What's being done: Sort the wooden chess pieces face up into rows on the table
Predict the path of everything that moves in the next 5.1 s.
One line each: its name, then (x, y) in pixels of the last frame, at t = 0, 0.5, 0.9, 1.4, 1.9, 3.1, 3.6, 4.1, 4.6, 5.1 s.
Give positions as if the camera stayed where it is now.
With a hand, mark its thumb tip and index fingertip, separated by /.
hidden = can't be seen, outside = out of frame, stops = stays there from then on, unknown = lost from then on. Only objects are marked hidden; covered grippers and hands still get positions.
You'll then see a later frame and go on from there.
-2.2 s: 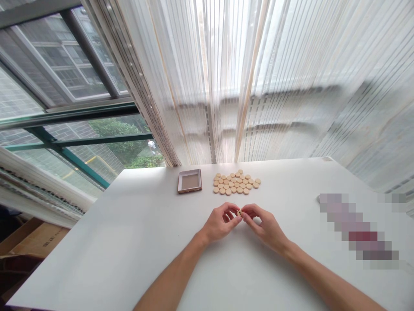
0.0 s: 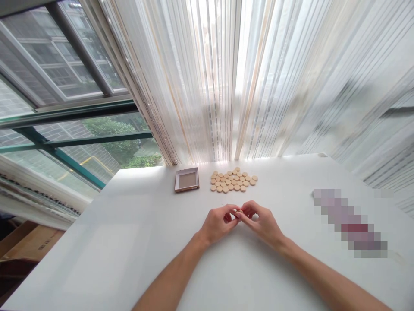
wooden chess piece with dark character: (237, 213) (238, 210) (237, 209) (237, 213) (232, 206) (239, 213) (238, 211) (230, 205) (229, 201) (232, 208)
left hand: (240, 219)/(241, 211) (239, 217)/(239, 207) (239, 217)/(239, 207) (239, 220)/(241, 211) (235, 211)/(232, 202) (242, 219)/(243, 210) (242, 218)/(240, 208) (229, 200)/(230, 200) (232, 204)/(229, 197) (236, 211)/(238, 203)
right hand: (240, 212)/(242, 214) (243, 210)/(240, 211) (241, 213)/(240, 211) (241, 211)/(241, 213) (249, 204)/(248, 202) (244, 211)/(243, 209) (243, 214)/(240, 208) (253, 203)/(250, 197) (248, 208)/(245, 200) (246, 212)/(242, 207)

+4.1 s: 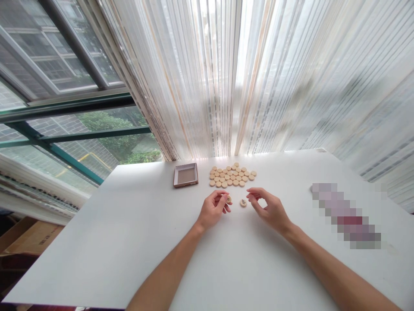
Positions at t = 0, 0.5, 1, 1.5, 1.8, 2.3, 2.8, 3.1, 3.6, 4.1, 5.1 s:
wooden chess piece with red character: (242, 183) (242, 183) (242, 183) (242, 183) (242, 183) (242, 183) (242, 183) (242, 183) (242, 183) (246, 190) (237, 205)
left hand: (228, 195)/(229, 195) (231, 199)/(228, 192) (235, 206)/(237, 198) (233, 204)/(232, 202) (233, 207)/(233, 200) (233, 208)/(234, 203) (234, 210)/(234, 200) (223, 198)/(225, 193) (224, 199)/(228, 193) (224, 200)/(228, 193) (238, 209)/(238, 204)
right hand: (252, 198)/(248, 192) (247, 203)/(244, 195) (245, 206)/(241, 202) (244, 207)/(241, 203) (245, 207)/(241, 202) (244, 207)/(241, 201) (245, 206)/(241, 197) (250, 194)/(244, 183) (246, 196)/(239, 185) (249, 196)/(244, 192) (240, 206)/(239, 205)

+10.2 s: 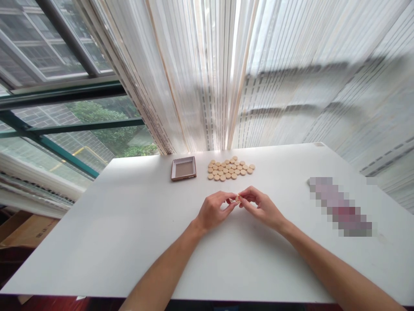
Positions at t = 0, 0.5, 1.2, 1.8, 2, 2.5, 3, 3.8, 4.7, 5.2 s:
wooden chess piece with red character: (237, 200) (237, 200) (237, 200) (237, 200) (237, 200) (238, 200) (237, 198) (230, 195) (222, 198) (221, 198)
left hand: (236, 204)/(238, 198) (237, 204)/(238, 198) (237, 205)/(238, 198) (237, 205)/(239, 198) (237, 205)/(239, 199) (237, 205)/(239, 199) (235, 203)/(237, 197) (231, 199)/(230, 193) (221, 198)/(221, 197) (222, 199)/(221, 195)
right hand: (241, 200)/(240, 199) (240, 201)/(240, 199) (242, 198)/(241, 199) (241, 201)/(239, 199) (240, 201)/(241, 200) (242, 198)/(241, 199) (240, 199)/(237, 197) (244, 193)/(241, 193) (246, 191)/(242, 192) (246, 190)/(243, 190)

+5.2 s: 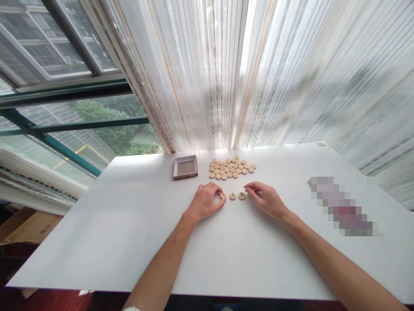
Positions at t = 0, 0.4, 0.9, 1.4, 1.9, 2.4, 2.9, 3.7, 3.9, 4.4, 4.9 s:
wooden chess piece with dark character: (218, 176) (218, 176) (217, 176) (216, 183) (238, 196) stops
left hand: (223, 198)/(223, 194) (220, 188)/(222, 182) (216, 189)/(223, 180) (218, 186)/(220, 183) (236, 193)/(239, 192) (241, 200)/(236, 198) (236, 194)/(238, 195) (240, 199)/(239, 193) (239, 199)/(241, 194) (238, 198)/(237, 193) (241, 201)/(238, 193)
right hand: (248, 189)/(244, 189) (249, 187)/(246, 187) (249, 187)/(246, 188) (249, 188)/(246, 188) (245, 200)/(239, 195) (241, 204)/(238, 198) (242, 201)/(239, 194) (243, 200)/(239, 192) (242, 202)/(241, 195) (244, 200)/(238, 192) (242, 200)/(238, 193)

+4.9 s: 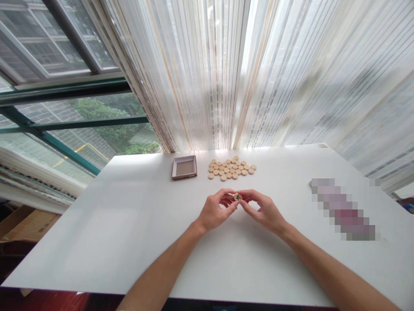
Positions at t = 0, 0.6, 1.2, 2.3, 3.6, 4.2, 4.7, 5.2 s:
left hand: (240, 204)/(238, 195) (239, 202)/(238, 194) (239, 206)/(240, 197) stops
right hand: (242, 202)/(237, 195) (243, 202)/(239, 195) (242, 201)/(242, 198) stops

